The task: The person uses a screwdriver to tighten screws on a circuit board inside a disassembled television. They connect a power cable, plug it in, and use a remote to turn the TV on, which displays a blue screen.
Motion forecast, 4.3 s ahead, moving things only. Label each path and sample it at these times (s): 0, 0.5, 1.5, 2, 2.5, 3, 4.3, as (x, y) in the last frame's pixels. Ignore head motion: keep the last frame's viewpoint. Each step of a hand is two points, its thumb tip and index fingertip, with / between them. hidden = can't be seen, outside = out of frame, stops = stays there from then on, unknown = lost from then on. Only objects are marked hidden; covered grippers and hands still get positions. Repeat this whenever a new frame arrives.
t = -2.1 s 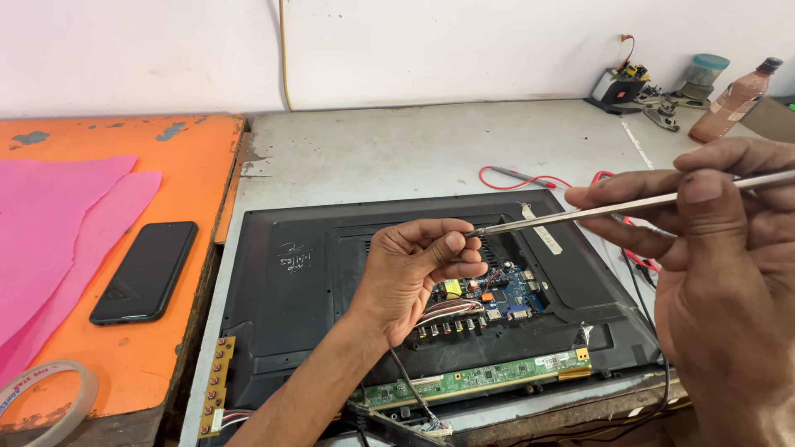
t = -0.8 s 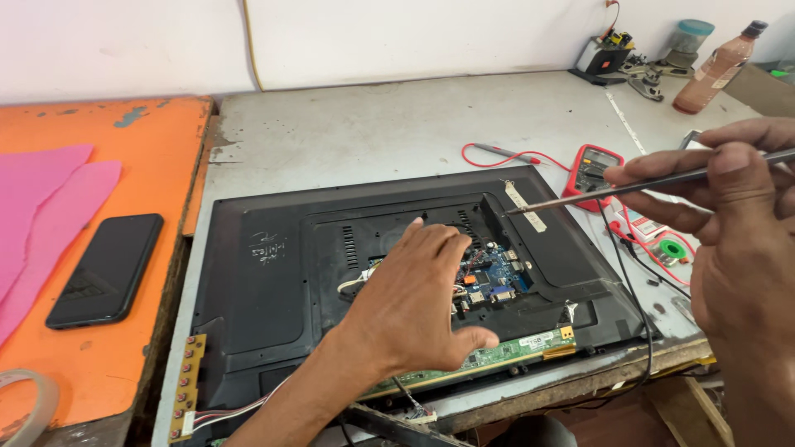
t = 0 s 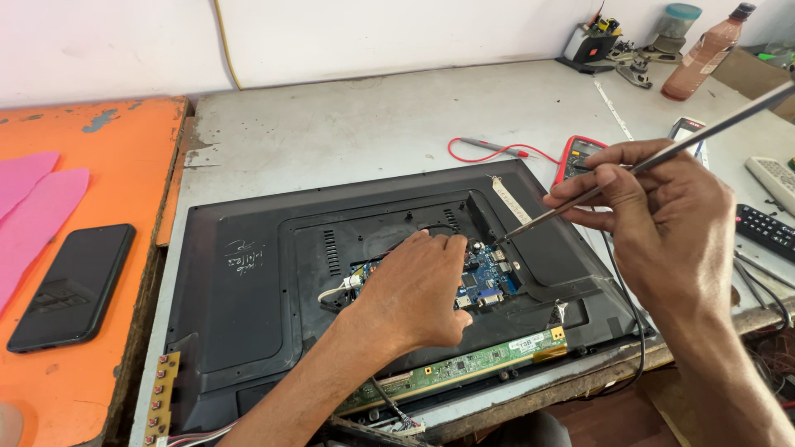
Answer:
long screwdriver with orange-red handle: (708, 130) (653, 115) (620, 118) (609, 125) (613, 94) (620, 93) (640, 100)
small black screw: (499, 240) (498, 224) (511, 228) (526, 233) (541, 238) (554, 249) (567, 242)
left hand: (455, 319)/(448, 274) (461, 296)/(458, 251) (477, 295)/(470, 251) (485, 302)/(480, 258) (504, 306)/(494, 257) (512, 321)/(500, 270) (526, 314)/(514, 259)
right hand: (610, 163)/(594, 163) (572, 153)/(558, 156) (555, 161)/(546, 162) (557, 170)/(550, 169) (558, 163)/(562, 160) (570, 174)/(568, 163) (574, 186)/(568, 176)

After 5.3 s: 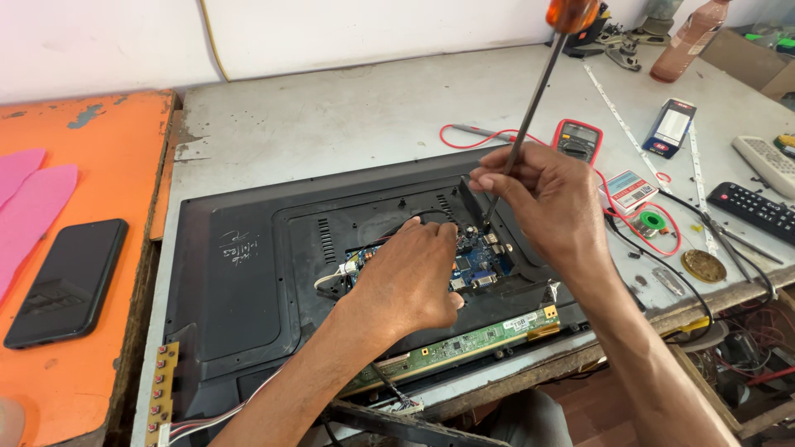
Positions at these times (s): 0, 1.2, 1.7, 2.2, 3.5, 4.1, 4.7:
long screwdriver with orange-red handle: (547, 75) (543, 85) outside (664, 135) (680, 185) stops
black plastic port cover strip: (407, 427) (407, 427) (407, 427) (407, 427) outside outside (555, 399)
black power cord: (333, 437) (333, 437) (333, 437) (333, 437) outside outside outside
red, white and black wire bundle: hidden hidden hidden (416, 336) outside outside outside
left hand: (449, 306)/(439, 264) (458, 306)/(446, 263) (552, 278)/(516, 174) (408, 167)/(400, 137) (479, 393)/(477, 390) (473, 400)/(497, 408) outside
right hand: (492, 178)/(486, 164) (490, 188)/(489, 180) (739, 125)/(750, 98) (677, 163)/(681, 160) outside outside (638, 411)/(631, 394)

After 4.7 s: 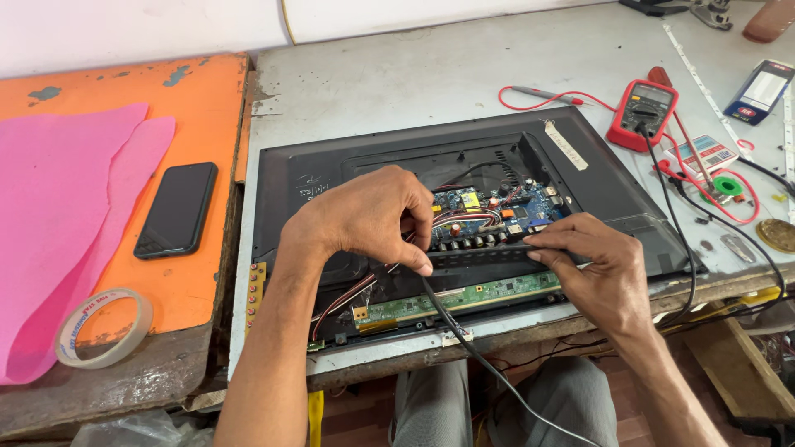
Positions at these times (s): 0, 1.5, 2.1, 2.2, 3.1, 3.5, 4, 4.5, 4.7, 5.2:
black plastic port cover strip: (487, 258) (491, 226) (492, 220) (495, 221) (530, 200) (545, 186) (567, 183) (585, 189) (575, 190) (585, 202)
black power cord: (487, 366) (499, 336) (499, 329) (502, 329) (527, 313) (539, 296) (556, 293) (573, 293) (565, 294) (572, 306)
red, white and black wire bundle: (397, 258) (461, 199) (460, 191) (462, 192) (494, 173) (510, 159) (526, 160) (507, 201) (484, 213) (484, 221)
left hand: (422, 276)/(413, 254) (418, 227)/(414, 230) (431, 219)/(422, 216) (436, 219)/(425, 213) (462, 204)/(455, 201) (476, 194)/(475, 193) (499, 194)/(496, 190) (506, 196)/(517, 192) (495, 213)/(505, 197) (501, 223)/(511, 208)
right hand: (537, 253)/(528, 235) (553, 230)/(521, 208) (548, 220)/(523, 197) (535, 225)/(524, 200) (580, 214)/(600, 159) (596, 199)/(608, 160) (614, 196)/(629, 157) (640, 197)/(651, 161) (628, 199)/(637, 166) (634, 210)/(645, 177)

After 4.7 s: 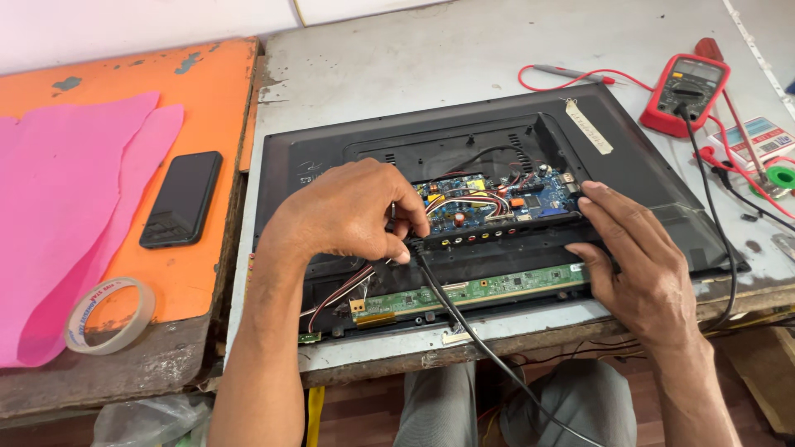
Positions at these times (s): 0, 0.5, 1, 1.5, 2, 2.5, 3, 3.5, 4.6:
black plastic port cover strip: (497, 233) (501, 254) (491, 243) (497, 243) (508, 241) (518, 228) (514, 226) (517, 223) (502, 216)
black power cord: (492, 358) (493, 380) (490, 371) (497, 376) (514, 380) (522, 358) (513, 346) (518, 336) (499, 323)
red, white and black wire bundle: (376, 262) (367, 274) (371, 268) (381, 262) (406, 231) (423, 223) (434, 221) (428, 213) (420, 229)
left hand: (399, 258)/(414, 237) (393, 277)/(409, 258) (380, 257)/(396, 245) (387, 243)/(394, 248) (433, 270)/(432, 237) (452, 240)/(461, 223) (455, 236)/(463, 225) (469, 236)/(477, 218) (423, 236)/(412, 224)
right hand: (574, 242)/(582, 202) (578, 259)/(589, 219) (567, 260)/(576, 211) (574, 254)/(579, 206) (578, 253)/(588, 208) (575, 246)/(593, 197) (560, 240)/(588, 197) (559, 242)/(582, 195) (549, 230)/(582, 180)

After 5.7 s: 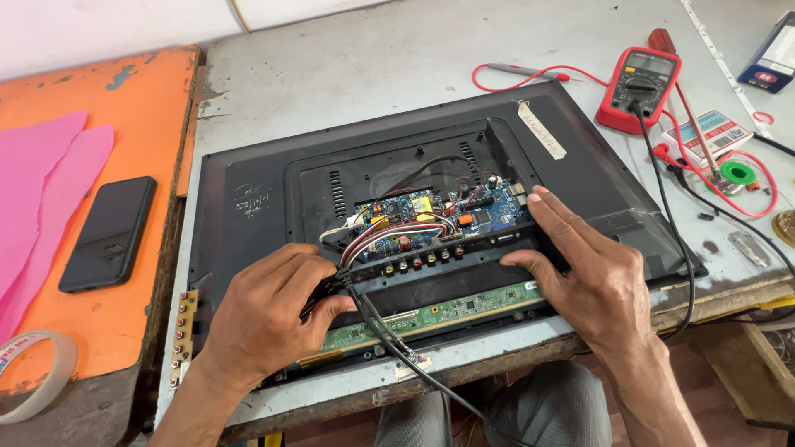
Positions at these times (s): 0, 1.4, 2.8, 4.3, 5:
black plastic port cover strip: (437, 255) (472, 259) (431, 378) (350, 384) (298, 435)
black power cord: (427, 376) (429, 376) (451, 396) (427, 404) (454, 402)
left hand: (356, 307)/(328, 276) (380, 307)/(361, 275) (326, 434)/(291, 397) outside/(195, 404) outside/(119, 418)
right hand: (506, 258)/(534, 197) (548, 259)/(578, 225) (541, 379)/(571, 337) outside/(782, 266) outside

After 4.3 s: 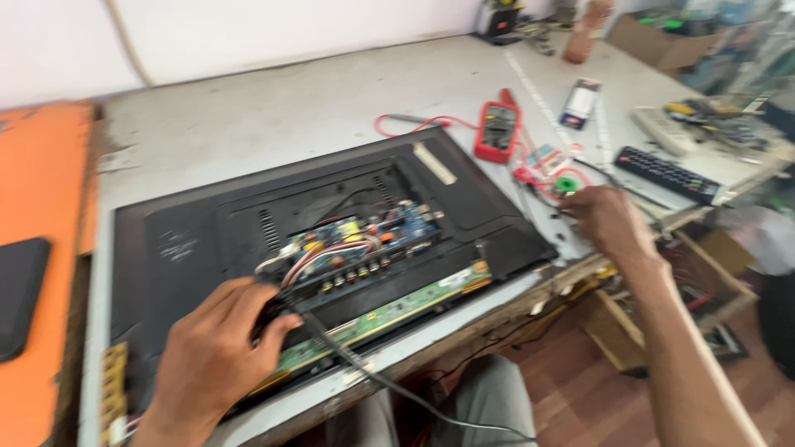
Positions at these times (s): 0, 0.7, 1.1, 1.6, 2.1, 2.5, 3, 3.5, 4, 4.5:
black plastic port cover strip: (360, 272) (349, 272) (399, 241) (420, 212) (424, 211) (416, 211) (412, 218) (407, 224) (408, 226) (411, 234)
black power cord: (388, 382) (410, 374) stops
left hand: (294, 322)/(269, 295) (271, 327)/(249, 280) (388, 252)/(388, 239) (413, 242)/(409, 215) (423, 234)/(416, 208) (417, 235)/(408, 209) (409, 238)/(402, 214) (405, 250)/(396, 220) (404, 249)/(397, 224) (397, 259)/(395, 255)
right hand: (582, 218)/(567, 202) (579, 199)/(578, 197) (452, 248)/(450, 241) (447, 226)/(446, 218) (446, 224)/(447, 215) (437, 227)/(431, 217) (429, 238)/(421, 224) (426, 244)/(423, 225) (428, 248)/(420, 237) (425, 253)/(419, 241)

